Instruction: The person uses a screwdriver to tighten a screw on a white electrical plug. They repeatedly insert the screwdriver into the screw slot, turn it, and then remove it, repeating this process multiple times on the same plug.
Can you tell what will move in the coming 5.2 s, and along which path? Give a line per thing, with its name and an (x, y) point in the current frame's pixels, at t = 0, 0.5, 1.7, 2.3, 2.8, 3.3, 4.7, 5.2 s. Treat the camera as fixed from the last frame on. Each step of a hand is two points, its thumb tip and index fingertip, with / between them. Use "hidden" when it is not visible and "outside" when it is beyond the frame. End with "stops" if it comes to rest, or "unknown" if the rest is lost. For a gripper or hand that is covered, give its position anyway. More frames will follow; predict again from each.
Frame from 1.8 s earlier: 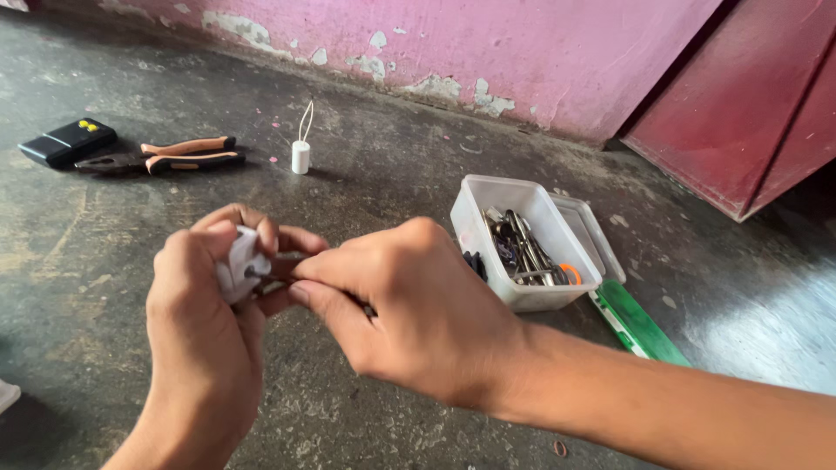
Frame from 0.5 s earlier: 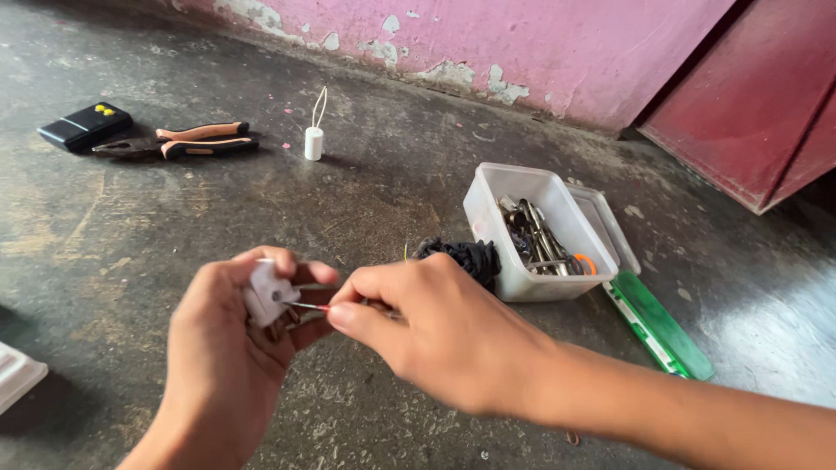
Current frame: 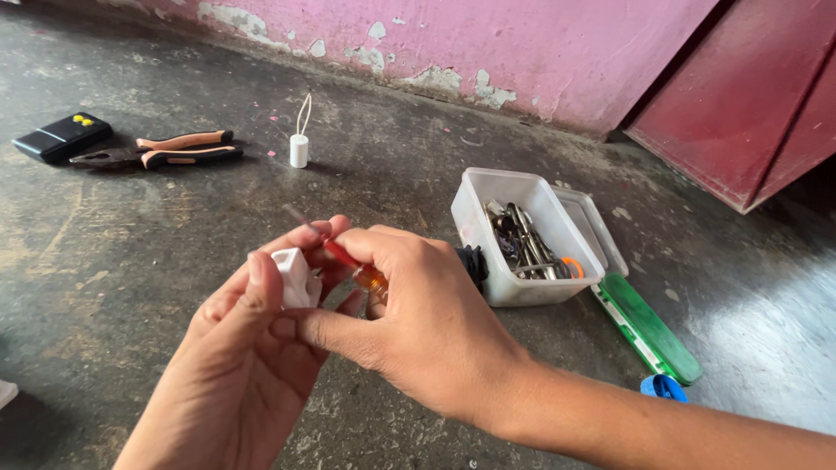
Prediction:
white two-pin plug: (295, 278) (301, 311) (310, 332) (249, 306) (260, 322) (272, 321) (327, 329) (305, 315)
red and amber screwdriver: (345, 257) (349, 292) (344, 295) (368, 328) (331, 325) (316, 329) (347, 303) (316, 295)
left hand: (257, 254)/(328, 233) (291, 335)/(305, 280) (314, 361)/(317, 303) (208, 286)/(266, 264) (195, 272)/(281, 279) (211, 267)/(296, 282) (333, 336)/(296, 285) (317, 324)/(293, 295)
right hand: (291, 327)/(313, 280) (299, 361)/(307, 296) (327, 329)/(346, 347) (369, 350)/(353, 324) (364, 349)/(340, 319) (349, 356)/(325, 323) (335, 349)/(329, 308) (330, 325)/(311, 292)

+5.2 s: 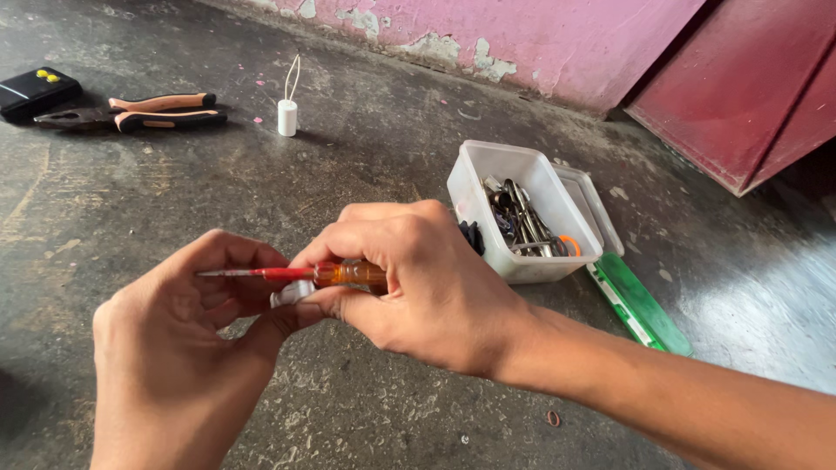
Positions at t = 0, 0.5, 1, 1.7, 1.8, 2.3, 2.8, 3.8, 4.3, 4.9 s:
white two-pin plug: (294, 294) (278, 224) (256, 219) (124, 272) (116, 276) (94, 282) (108, 265) (82, 255) (65, 254) (4, 163)
red and amber screwdriver: (306, 273) (290, 192) (268, 188) (161, 268) (140, 268) (96, 276) (84, 253) (151, 245) (55, 250) (100, 168)
left hand: (306, 303)/(281, 272) (287, 255)/(276, 223) (260, 260)/(247, 217) (92, 289)/(142, 254) (84, 300)/(131, 257) (22, 284)/(120, 256) (55, 263)/(128, 235) (45, 262)/(123, 230) outside/(119, 228) outside/(90, 149)
right hand: (320, 305)/(300, 270) (288, 228)/(291, 203) (268, 238)/(281, 224) (182, 287)/(165, 266) (169, 292)/(140, 269) (150, 305)/(97, 271) (167, 277)/(83, 238) (166, 244)/(153, 255) (163, 304)/(92, 239) (79, 142)/(51, 161)

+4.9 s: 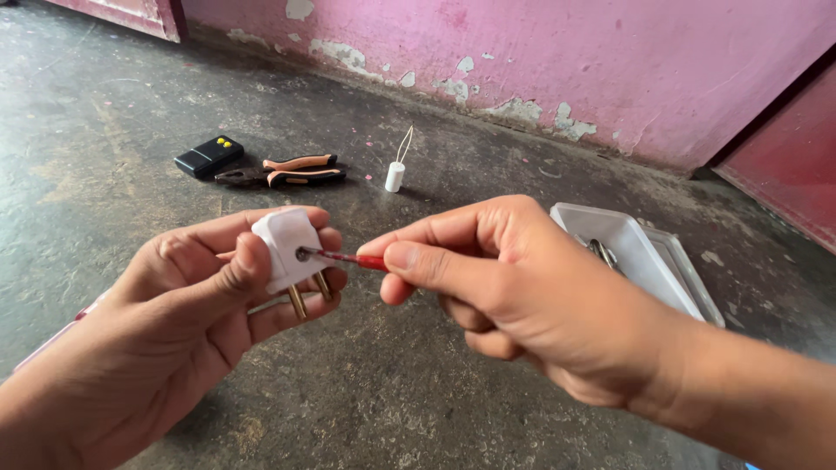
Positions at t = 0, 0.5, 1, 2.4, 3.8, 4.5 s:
white two-pin plug: (290, 249) (315, 244) (315, 244) (323, 258) (288, 304) (289, 313)
red and amber screwdriver: (374, 262) (375, 261) (368, 265) (362, 271) (324, 309) hidden
left hand: (256, 239)/(326, 234) (272, 225)/(348, 210) (275, 231)/(336, 208) (302, 246)/(353, 238) (283, 274)/(302, 279) (284, 288)/(306, 289)
right hand: (373, 248)/(337, 255) (426, 300)/(394, 262) (432, 301)/(395, 258) (438, 349)/(407, 278) (327, 326)/(321, 312) (317, 320)/(311, 306)

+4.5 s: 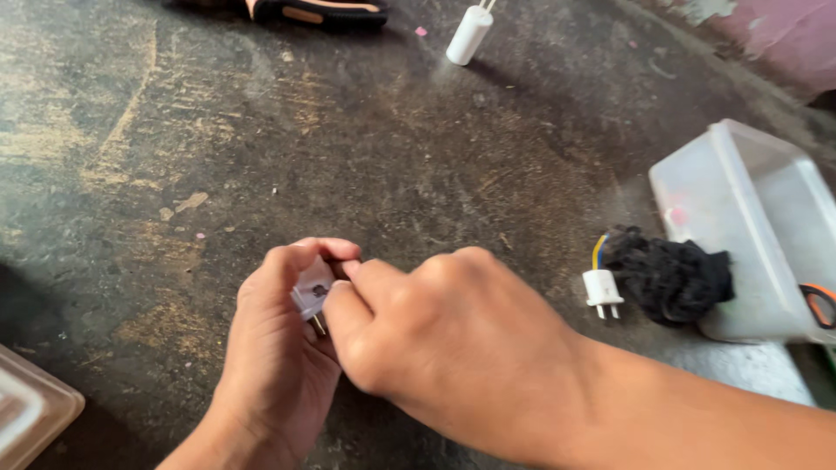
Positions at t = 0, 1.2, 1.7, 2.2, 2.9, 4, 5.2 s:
white two-pin plug: (312, 289) (323, 312) (326, 312) (327, 313) (310, 305) (318, 305) (323, 305)
red and amber screwdriver: hidden (340, 314) (366, 323) (359, 322) hidden (331, 314) (352, 310)
left hand: (304, 246)/(341, 249) (314, 268)/(352, 287) (321, 266)/(360, 292) (322, 262)/(363, 294) (306, 265)/(330, 281) (310, 271)/(339, 293) (306, 264)/(348, 292)
right hand: (379, 320)/(366, 292) (347, 307)/(349, 314) (374, 338)/(397, 325) (388, 350)/(366, 321) (382, 338)/(383, 324) (341, 310)/(351, 323) (365, 307)/(367, 320)

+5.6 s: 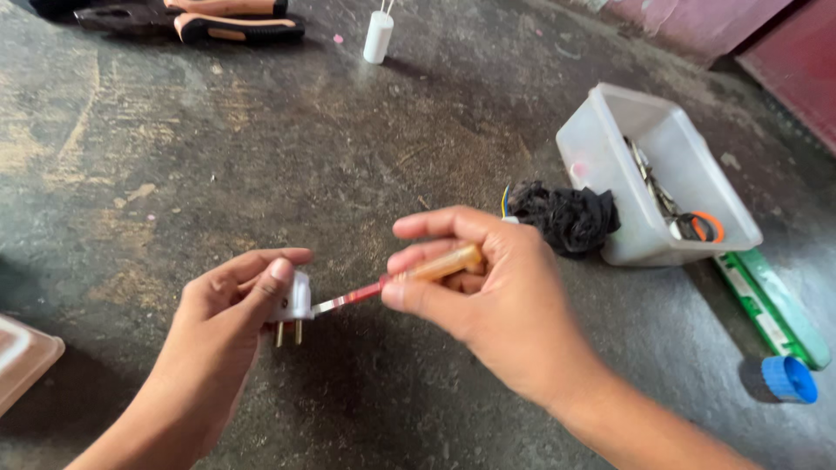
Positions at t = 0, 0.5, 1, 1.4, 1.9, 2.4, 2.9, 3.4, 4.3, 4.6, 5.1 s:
white two-pin plug: (293, 298) (289, 306) (296, 300) (294, 300) (290, 301) (292, 300) (291, 301) (287, 302) (282, 298) (279, 300) (274, 301)
red and amber screwdriver: (402, 277) (383, 272) (340, 269) (330, 278) (308, 273) (290, 283) (279, 293) (284, 291) (303, 292) (310, 289) (311, 287)
left hand: (285, 263)/(308, 263) (306, 363)/(282, 278) (309, 342)/(275, 276) (307, 344)/(272, 278) (307, 344)/(281, 265) (310, 337)/(294, 278) (311, 337)/(281, 282) (312, 340)/(288, 274) (310, 322)/(284, 270) (307, 323)/(284, 271) (305, 323)/(275, 270)
right hand: (395, 292)/(399, 240) (376, 270)/(397, 213) (323, 277)/(338, 209) (317, 285)/(323, 243) (291, 288)/(295, 253) (296, 277)/(284, 243) (319, 269)/(312, 267) (302, 286)/(320, 253) (341, 292)/(347, 278) (340, 283)/(373, 284) (339, 291)/(339, 284)

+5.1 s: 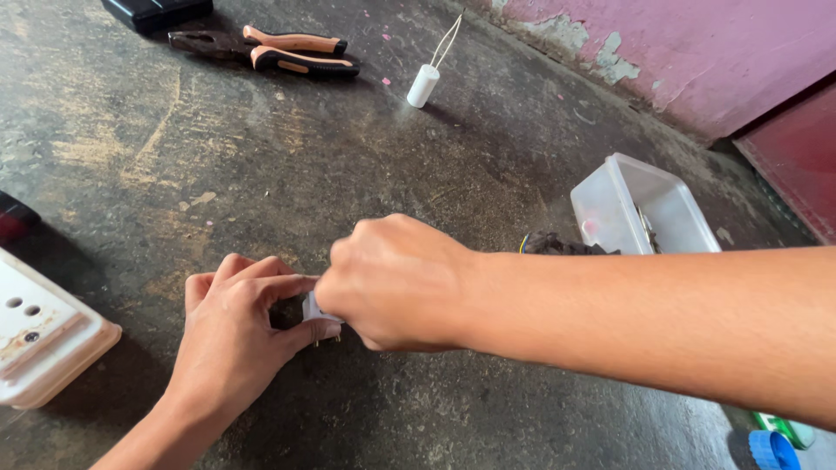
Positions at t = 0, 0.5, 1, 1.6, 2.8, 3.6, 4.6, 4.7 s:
white two-pin plug: (316, 308) (320, 305) (320, 307) (319, 311) (314, 302) (310, 323) (303, 326) hidden
red and amber screwdriver: (354, 298) (356, 296) (346, 304) (336, 312) (343, 277) (346, 326) hidden hidden
left hand: (342, 331)/(319, 280) (344, 329)/(324, 279) (340, 331)/(324, 281) (345, 333)/(322, 286) (335, 323)/(318, 277) (328, 346)/(308, 293) (324, 347)/(304, 296) (315, 350)/(303, 294)
right hand: (380, 306)/(380, 299) (361, 300)/(375, 281) (358, 313)/(377, 303) (343, 291)/(379, 294) (363, 268)/(364, 265) (351, 338)/(351, 321) (345, 335)/(341, 321) (343, 334)/(348, 317)

